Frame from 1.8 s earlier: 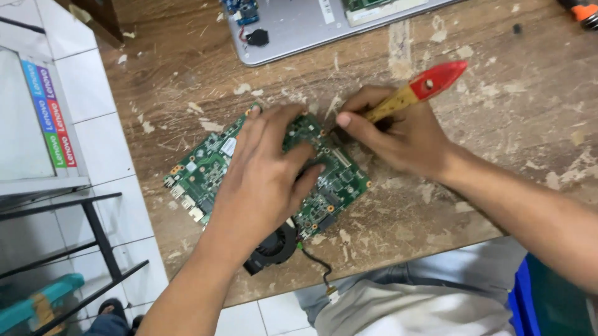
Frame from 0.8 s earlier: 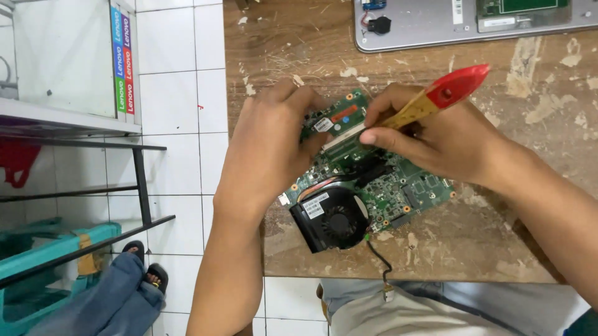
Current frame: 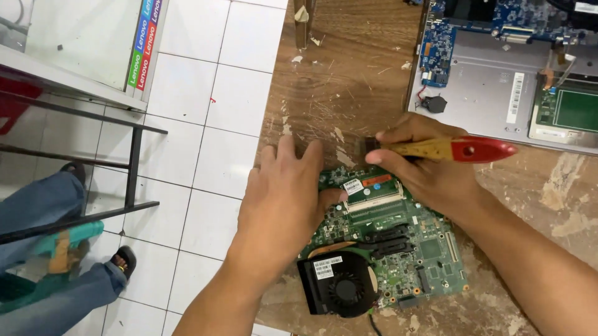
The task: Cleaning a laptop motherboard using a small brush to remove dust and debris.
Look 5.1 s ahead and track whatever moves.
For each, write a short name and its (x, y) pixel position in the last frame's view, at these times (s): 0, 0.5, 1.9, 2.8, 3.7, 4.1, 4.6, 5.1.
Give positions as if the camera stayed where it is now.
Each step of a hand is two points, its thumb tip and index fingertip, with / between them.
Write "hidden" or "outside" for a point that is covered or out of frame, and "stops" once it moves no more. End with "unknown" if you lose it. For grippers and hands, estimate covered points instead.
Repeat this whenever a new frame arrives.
small brush with red and yellow handle: (437, 149) (424, 147) outside outside outside outside outside outside
green laptop motherboard with black fan: (376, 235) (377, 238) (473, 271) (469, 263) stops
left hand: (343, 192)/(315, 168) (342, 195)/(315, 167) (513, 275)/(577, 236) (543, 231)/(560, 235) (526, 233)/(545, 234) (537, 234)/(553, 239) (539, 228)/(554, 234) (509, 217)/(560, 216)
right hand: (373, 158)/(382, 143) (369, 156)/(379, 164) outside (566, 233)/(582, 239) (559, 241)/(587, 260) (568, 250)/outside (571, 248)/(593, 256) (560, 233)/(578, 238)

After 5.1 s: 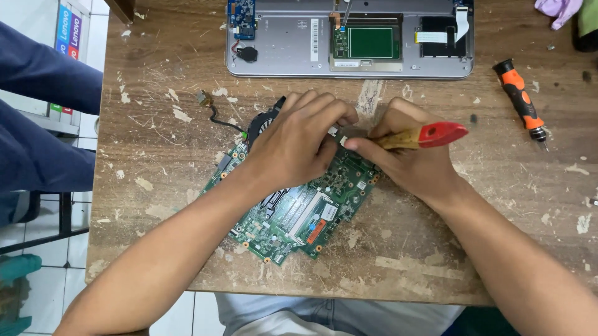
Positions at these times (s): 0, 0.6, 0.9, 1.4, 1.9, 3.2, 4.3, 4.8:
small brush with red and yellow handle: (404, 139) (394, 142) (388, 136) (382, 132) (378, 132) (419, 154) (436, 133) (432, 126)
green laptop motherboard with black fan: (292, 184) (290, 184) (290, 184) (290, 182) (289, 182) (280, 186) (283, 184) (285, 185)
left hand: (324, 139)/(348, 125) (319, 136)/(352, 118) (322, 135)/(354, 119) (323, 133)/(355, 116) (316, 131)/(349, 118) (277, 139)/(300, 137) (264, 190)/(288, 107) (259, 184)/(288, 105)
right hand: (350, 139)/(372, 143) (344, 138)/(371, 145) (343, 129)/(373, 145) (341, 124)/(372, 141) (340, 125)/(376, 144) (354, 155)/(375, 152) (373, 131)/(389, 133) (376, 120)/(394, 129)

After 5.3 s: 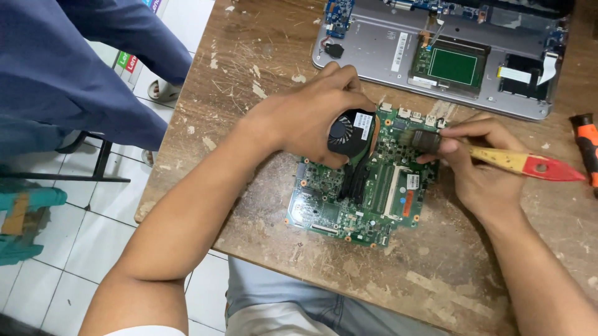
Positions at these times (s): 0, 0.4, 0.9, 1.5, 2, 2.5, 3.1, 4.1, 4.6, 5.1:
small brush with red and yellow handle: (495, 158) (476, 155) (471, 158) (478, 152) (474, 144) (482, 138) (464, 151) (476, 142) (470, 144) (465, 145)
green laptop motherboard with black fan: (366, 175) (371, 177) (368, 184) (370, 186) (391, 187) (391, 187) (373, 188) (378, 180) (374, 181) (380, 181)
left hand: (339, 168)/(374, 109) (345, 170)/(378, 116) (347, 175)/(385, 126) (350, 173)/(389, 127) (403, 182)/(436, 195) (497, 274)/(494, 280) (365, 103)/(371, 108) (336, 157)/(336, 153) (325, 151)/(345, 152) (323, 154)/(347, 154)
right hand: (446, 141)/(446, 135) (427, 142)/(434, 130) (417, 147)/(425, 146) (429, 141)/(442, 126) (425, 134)/(445, 122) (431, 129)/(453, 117) (413, 154)/(426, 139) (431, 144)/(435, 148) (426, 149)/(431, 151) (422, 149)/(428, 150)

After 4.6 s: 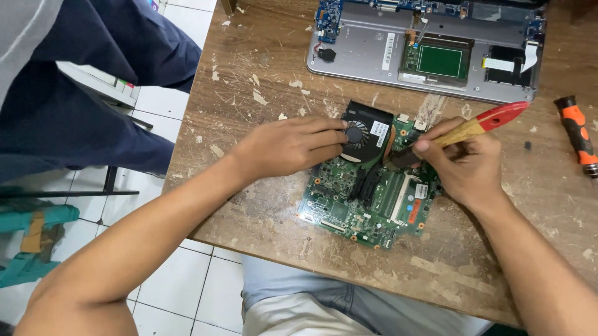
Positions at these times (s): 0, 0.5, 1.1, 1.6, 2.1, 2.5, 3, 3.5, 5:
small brush with red and yellow handle: (458, 133) (454, 135) (448, 134) (433, 158) (450, 151) (386, 155) (378, 122) (400, 112) (437, 167)
green laptop motherboard with black fan: (370, 175) (375, 175) (377, 175) (378, 175) (378, 175) (374, 178) (368, 176) (366, 173) (379, 164)
left hand: (322, 150)/(341, 150) (321, 153)/(344, 152) (341, 149)/(349, 154) (336, 145)/(338, 153) (326, 146)/(328, 140) (316, 137)/(330, 133) (306, 134)/(324, 104) (320, 135)/(326, 109) (375, 132)/(389, 127)
right hand: (418, 141)/(422, 143) (414, 142)/(420, 142) (408, 145)/(412, 143) (386, 168)/(393, 161) (406, 151)/(412, 147) (354, 155)/(354, 153) (345, 127)/(350, 126) (368, 124)/(372, 119) (394, 161)/(410, 159)

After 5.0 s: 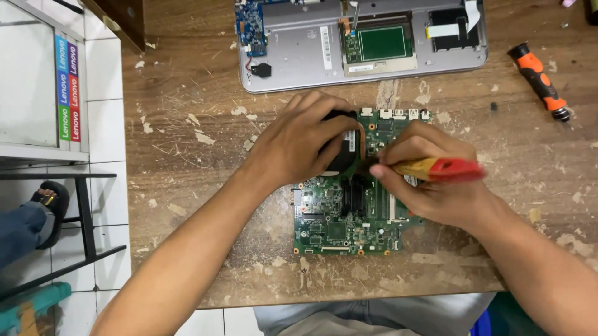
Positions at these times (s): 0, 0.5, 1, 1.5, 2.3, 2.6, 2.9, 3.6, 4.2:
small brush with red and yellow handle: (419, 168) (405, 167) (399, 192) (402, 190) (413, 210) (426, 194) (422, 185) (451, 177) (435, 164)
right hand: (372, 171)/(388, 166) (367, 166)/(380, 162) (368, 197)/(372, 193) (370, 191)/(381, 186) (388, 231)/(399, 228) (394, 210)/(405, 207) (393, 189)/(408, 185) (426, 181)/(456, 185) (410, 173)/(436, 188)

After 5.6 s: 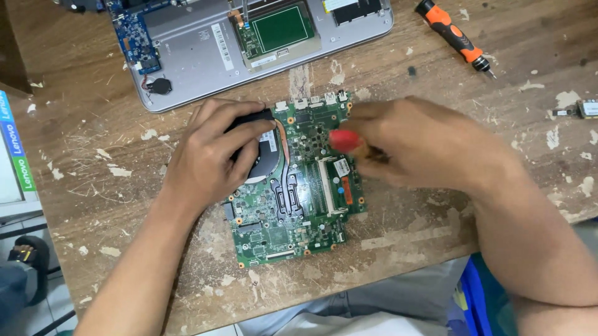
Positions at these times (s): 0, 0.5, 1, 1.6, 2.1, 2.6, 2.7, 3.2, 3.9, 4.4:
small brush with red and yellow handle: (360, 147) (375, 180) (379, 179) (370, 179) (365, 196) (395, 190) (379, 193) (408, 90) (396, 107) (358, 123)
green laptop motherboard with black fan: (293, 179) (289, 180) (293, 179) (293, 179) (290, 179) (291, 179) (290, 179) (286, 183) stops
left hand: (259, 135)/(271, 127) (257, 136)/(271, 129) (259, 134)/(273, 127) (260, 133)/(273, 126) (259, 133)/(273, 126) (261, 133)/(274, 127) (259, 133)/(273, 127) (256, 137)/(269, 129) (287, 182)/(268, 133) (289, 183)/(271, 130)
right hand: (362, 161)/(374, 165) (359, 204)/(377, 193) (361, 203)/(382, 197) (342, 198)/(369, 191) (333, 210)/(351, 214) (355, 209)/(394, 201) (350, 212)/(384, 212) (341, 97)/(363, 108) (340, 125)/(349, 137) (306, 132)/(344, 151)

